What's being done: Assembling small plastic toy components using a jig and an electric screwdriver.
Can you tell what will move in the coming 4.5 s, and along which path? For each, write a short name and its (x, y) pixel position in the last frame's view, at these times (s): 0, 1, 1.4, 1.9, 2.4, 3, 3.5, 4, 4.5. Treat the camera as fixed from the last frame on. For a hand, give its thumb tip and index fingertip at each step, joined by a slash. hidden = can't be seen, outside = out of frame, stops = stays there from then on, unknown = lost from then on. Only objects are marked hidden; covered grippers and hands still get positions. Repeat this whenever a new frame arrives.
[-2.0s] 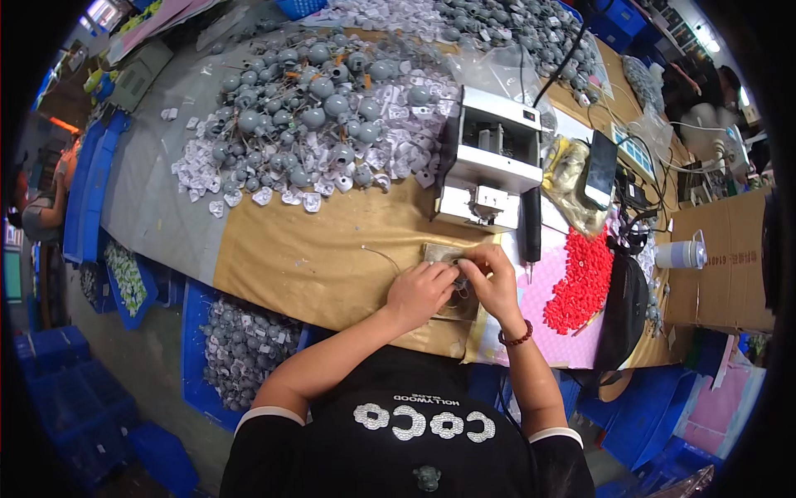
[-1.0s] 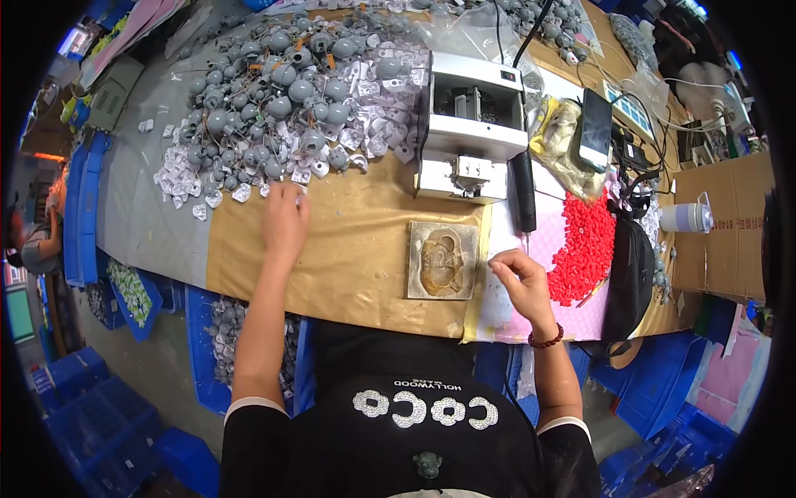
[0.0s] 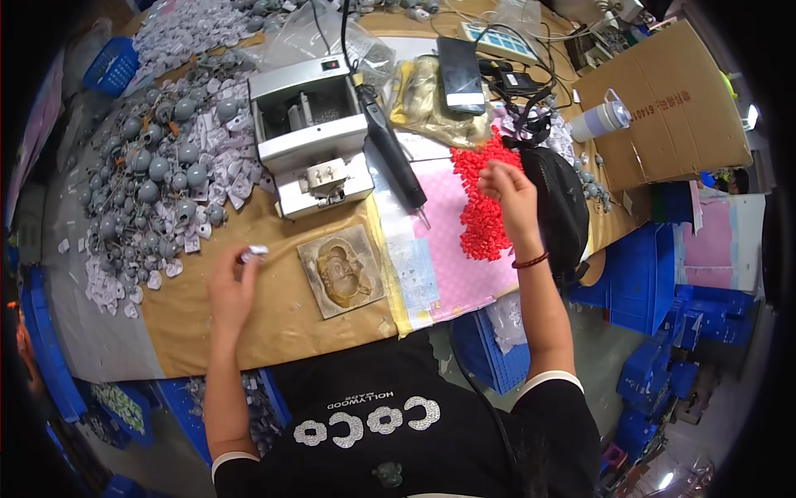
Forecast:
grey round toy body with cord: hidden hidden hidden (170, 93) (294, 291) (325, 305) (321, 292) (308, 285) (307, 283)
small white plastic plate: (255, 253) (341, 269) stops
left hand: (253, 263)/(247, 251) (347, 279)/(331, 262) (252, 166)/(249, 151) (180, 113)/(167, 75) (279, 331)/(280, 294) (339, 320)/(339, 310) (330, 310)/(328, 286) (342, 300)/(342, 268) (342, 299)/(343, 274)
right hand: (496, 170)/(487, 164) (398, 243)/(394, 234) (359, 278)/(346, 271) (365, 262)/(361, 237) (331, 275)/(310, 231) (358, 280)/(342, 269) (368, 284)/(346, 269) (384, 264)/(366, 249) (352, 261)/(347, 244)

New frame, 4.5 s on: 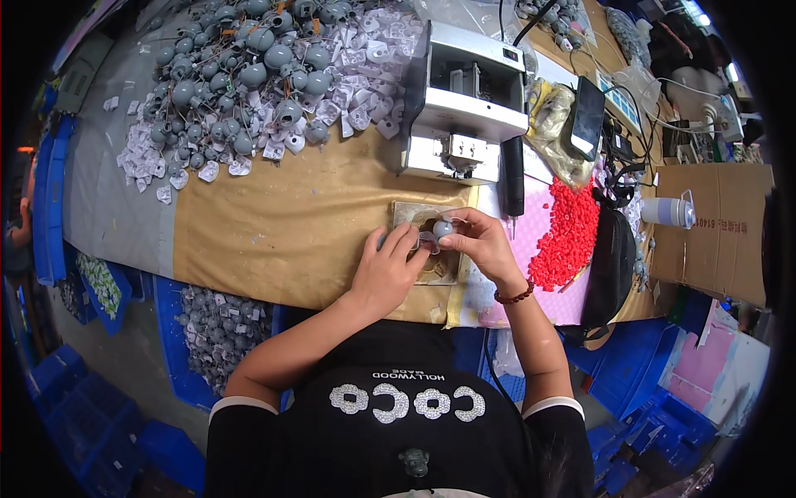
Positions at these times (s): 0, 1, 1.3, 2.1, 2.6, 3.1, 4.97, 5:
black electric screwdriver: (512, 174) (511, 161) (532, 153) (556, 115) (543, 235) (528, 284) (512, 179) (512, 179)
grey round toy body with cord: (383, 242) (432, 238) (433, 232) (432, 239) (433, 233) (433, 234) (363, 269) (334, 285)
left hand: (409, 271)/(424, 248) (424, 248)/(433, 225) (424, 247)/(431, 226) (426, 250)/(431, 226) (425, 246)/(433, 225) (426, 252)/(433, 224) (346, 286)/(349, 259) (325, 297)/(329, 269)
right hand: (441, 239)/(441, 222) (510, 161)/(528, 141) (521, 164)/(545, 141) (476, 145)/(508, 95) (458, 233)/(501, 186) (447, 261)/(485, 236) (396, 241)/(393, 234) (388, 256)/(387, 247)

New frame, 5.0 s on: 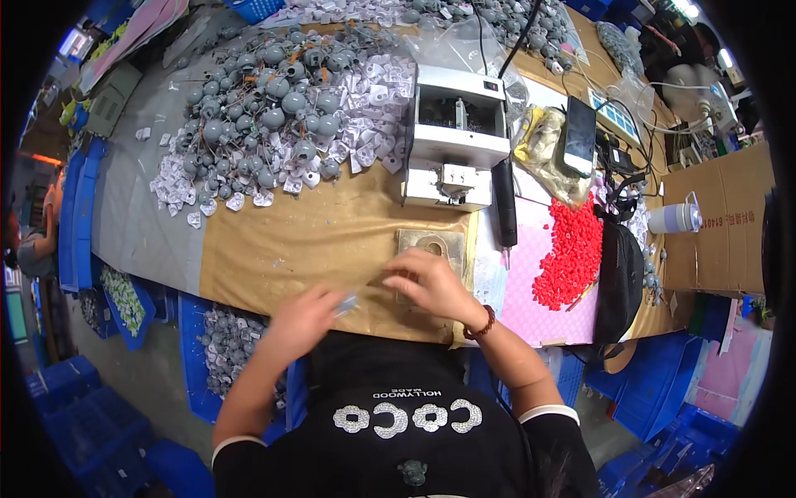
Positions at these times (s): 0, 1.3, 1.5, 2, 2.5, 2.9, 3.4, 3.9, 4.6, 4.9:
grey round toy body with cord: hidden hidden hidden hidden (313, 67) (322, 95) (347, 167) (384, 250) (414, 307) (404, 291)
left hand: (337, 315)/(341, 290) (429, 275)/(430, 249) (415, 251)/(411, 220) (325, 127)/(335, 109) (317, 81)/(322, 33) (331, 104)/(329, 57) (349, 197)/(361, 127) (378, 276)/(380, 235) (415, 324)/(422, 314) (407, 306)/(413, 298)
right hand: (392, 276)/(391, 269) (437, 269)/(442, 263) (432, 272)/(433, 266) (451, 265)/(458, 243) (464, 249)/(462, 239) (462, 254)/(459, 246) (444, 241)/(442, 229) (445, 260)/(437, 238) (442, 282)/(431, 265) (443, 287)/(430, 265)

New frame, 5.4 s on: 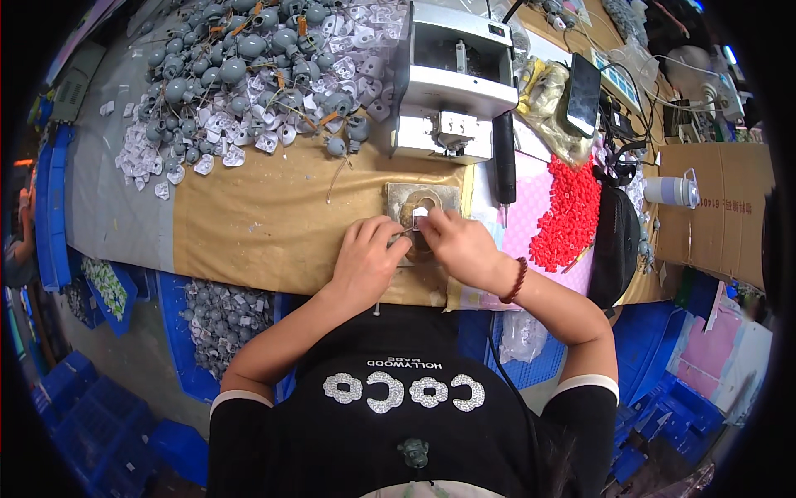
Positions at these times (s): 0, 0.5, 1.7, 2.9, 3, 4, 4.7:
black electric screwdriver: (504, 158) (504, 158) (504, 158) (597, 146) (590, 135) (524, 241) (526, 200)
grey round toy body with cord: (393, 242) (375, 230) (426, 215) (430, 217) (431, 217) (429, 211) (427, 211)
left hand: (389, 260)/(403, 245) (406, 252)/(418, 225) (403, 246)/(414, 231) (420, 227)/(424, 210) stops
right hand: (436, 247)/(429, 228) (480, 235)/(471, 209) (427, 227)/(433, 198) (518, 134)/(565, 83) (506, 124)/(553, 77) (440, 227)/(472, 188) (455, 202)/(479, 154)

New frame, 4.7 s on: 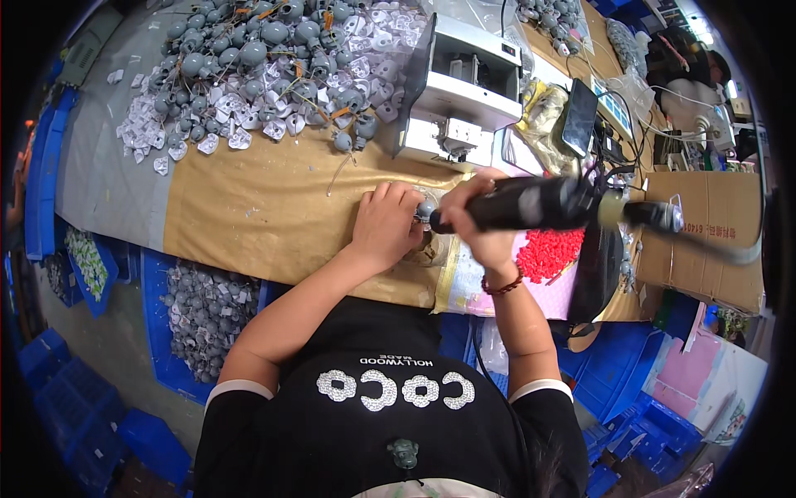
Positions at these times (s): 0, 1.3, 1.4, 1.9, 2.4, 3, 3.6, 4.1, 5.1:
black electric screwdriver: (522, 205) (503, 169) stops
small white plastic plate: hidden hidden hidden hidden hidden (308, 173) (422, 222) (415, 219) hidden
left hand: (415, 226)/(418, 207) (423, 231)/(426, 214) (421, 231)/(424, 214) (249, 276)/(249, 252) (302, 148)/(300, 122) (299, 179)/(302, 166) (411, 227)/(416, 213) (397, 199)/(393, 171) (415, 202)/(427, 222)
right hand: (456, 203)/(482, 161) (448, 193)/(445, 195) (455, 181)/(450, 184) (451, 201)/(444, 199) (544, 205)/(545, 194) (546, 209)/(548, 201) (527, 207)/(525, 199) (419, 230)/(423, 224) (439, 230)/(436, 206)

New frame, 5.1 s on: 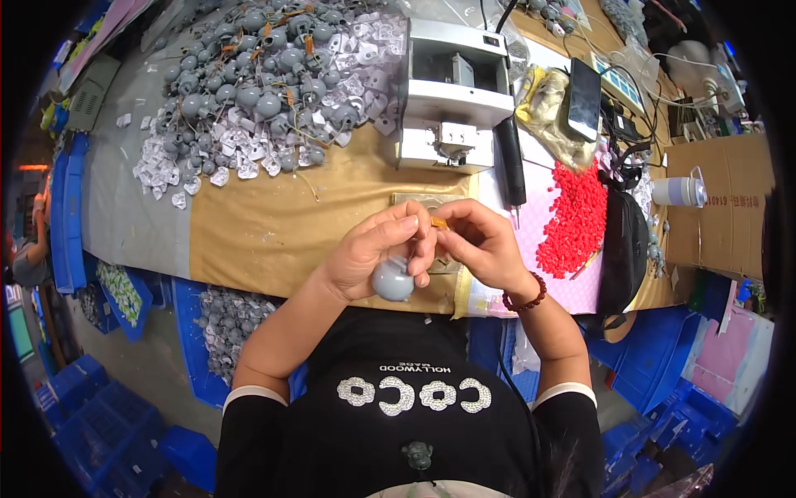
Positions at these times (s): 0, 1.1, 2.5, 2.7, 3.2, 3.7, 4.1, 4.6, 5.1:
black electric screwdriver: (510, 162) (510, 162) (510, 162) (510, 162) (520, 154) (558, 99) (527, 161) (516, 236) (510, 238)
grey round toy body with cord: (393, 279) hidden (432, 217) stops
left hand: (407, 215)/(422, 233) (422, 277)/(427, 231) (424, 244)/(424, 230) (428, 236)/(430, 218) stops
right hand: (441, 238)/(436, 214) (448, 254)/(436, 238) (428, 227)/(444, 209) (433, 226)/(444, 204) (510, 155)/(531, 136) (476, 106)/(512, 65) (452, 185)/(479, 123) (440, 232)/(465, 191) (438, 232)/(462, 190)

